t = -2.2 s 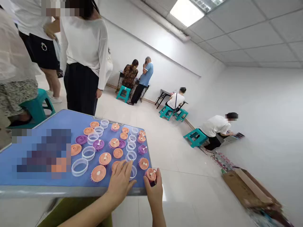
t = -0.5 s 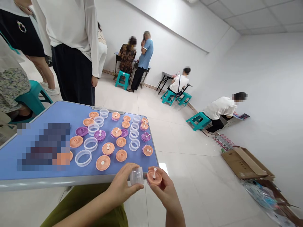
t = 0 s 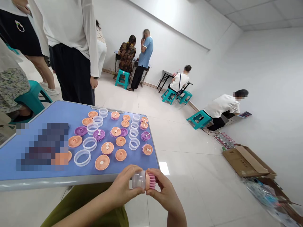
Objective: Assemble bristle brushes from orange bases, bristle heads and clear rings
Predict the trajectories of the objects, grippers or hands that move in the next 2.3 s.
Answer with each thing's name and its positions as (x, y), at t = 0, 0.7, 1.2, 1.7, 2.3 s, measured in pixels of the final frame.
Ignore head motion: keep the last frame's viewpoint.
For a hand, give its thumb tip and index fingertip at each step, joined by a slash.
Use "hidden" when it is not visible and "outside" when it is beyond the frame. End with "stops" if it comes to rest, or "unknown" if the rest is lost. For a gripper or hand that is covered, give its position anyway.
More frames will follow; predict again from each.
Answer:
right hand: (146, 191)/(147, 171) (145, 189)/(145, 174) (145, 190)/(145, 169) (146, 186)/(144, 173) (148, 179)/(142, 171)

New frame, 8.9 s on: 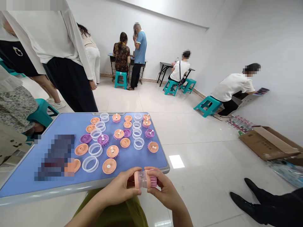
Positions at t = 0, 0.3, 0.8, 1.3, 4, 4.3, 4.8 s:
pink bristle head with orange rim: (151, 180) (150, 179) (151, 176) (150, 178) (73, 116) stops
clear plastic ring: (143, 180) (141, 179) (143, 178) (142, 179) (75, 120) stops
orange round base: (137, 180) (136, 181) (138, 180) (136, 182) (77, 123) stops
left hand: (140, 192)/(143, 170) (137, 190)/(141, 168) (137, 187)/(143, 172) (137, 189)/(140, 169) (82, 167)/(80, 154) (142, 157)/(141, 144) (141, 148)/(139, 136)
right hand: (147, 189)/(146, 175) (145, 184)/(143, 170) (144, 177)/(143, 171) (144, 186)/(144, 171) (161, 157)/(162, 152) (151, 153)/(160, 141) (149, 151)/(152, 141)

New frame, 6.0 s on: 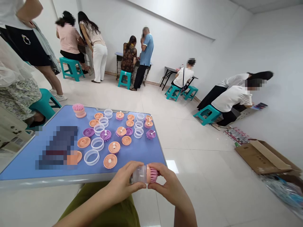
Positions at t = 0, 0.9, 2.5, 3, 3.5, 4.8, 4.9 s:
pink bristle head with orange rim: (151, 175) (150, 176) hidden hidden hidden (159, 166) (159, 165)
clear plastic ring: (140, 175) (140, 175) (139, 136) (142, 150) (146, 167) (149, 163) (148, 163)
left hand: (143, 184)/(145, 168) (144, 169)/(140, 178) unknown

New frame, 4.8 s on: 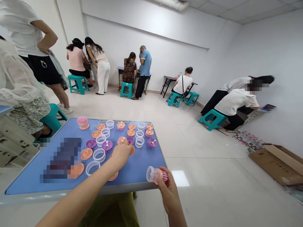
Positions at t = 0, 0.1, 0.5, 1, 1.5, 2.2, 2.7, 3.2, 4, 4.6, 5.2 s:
pink bristle head with orange rim: (161, 177) (161, 176) (147, 168) (154, 169) (158, 175) (155, 177) (154, 177) (153, 178) (153, 180) (149, 182) (148, 182)
clear plastic ring: (152, 175) (152, 175) (141, 166) (148, 168) (150, 177) (148, 179) (147, 178) (140, 178) (133, 179) (135, 181) (136, 182)
orange round base: (131, 150) (131, 149) (134, 156) (137, 165) (142, 176) (140, 179) (139, 179) (135, 178) (131, 180) (131, 181) (132, 183)
left hand: (125, 150)/(129, 150) (126, 150)/(130, 151) (130, 164)/(135, 165) (130, 167)/(136, 164) (140, 185)/(146, 167) (140, 191)/(142, 170) (140, 191)/(143, 171) (139, 188)/(142, 169) (137, 188)/(139, 170) (138, 191)/(138, 171) (135, 194)/(139, 172)
right hand: (159, 174)/(159, 168) (159, 174)/(159, 168) (149, 165)/(147, 161) (155, 167)/(153, 163) (155, 175)/(154, 166) (151, 181)/(152, 169) (150, 181)/(151, 169) (146, 186)/(149, 170) (144, 188)/(148, 171) (142, 190)/(144, 174) (140, 191)/(142, 176)

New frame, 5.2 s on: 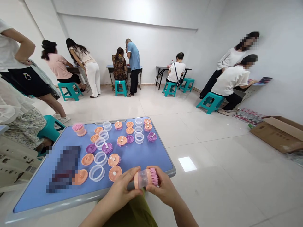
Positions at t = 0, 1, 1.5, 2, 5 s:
pink bristle head with orange rim: (152, 177) (153, 178) (153, 176) (154, 180) (66, 138)
clear plastic ring: (143, 178) (145, 180) (145, 179) (148, 182) (69, 142)
orange round base: (137, 180) (140, 182) (140, 181) (142, 184) (71, 144)
left hand: (141, 191)/(142, 169) (141, 191)/(144, 171) (143, 190)/(144, 171) (142, 192)/(146, 173) (70, 140)/(68, 140)
right hand: (145, 187)/(145, 172) (147, 180)/(146, 171) (147, 179)/(147, 171) (153, 175)/(148, 177) unknown

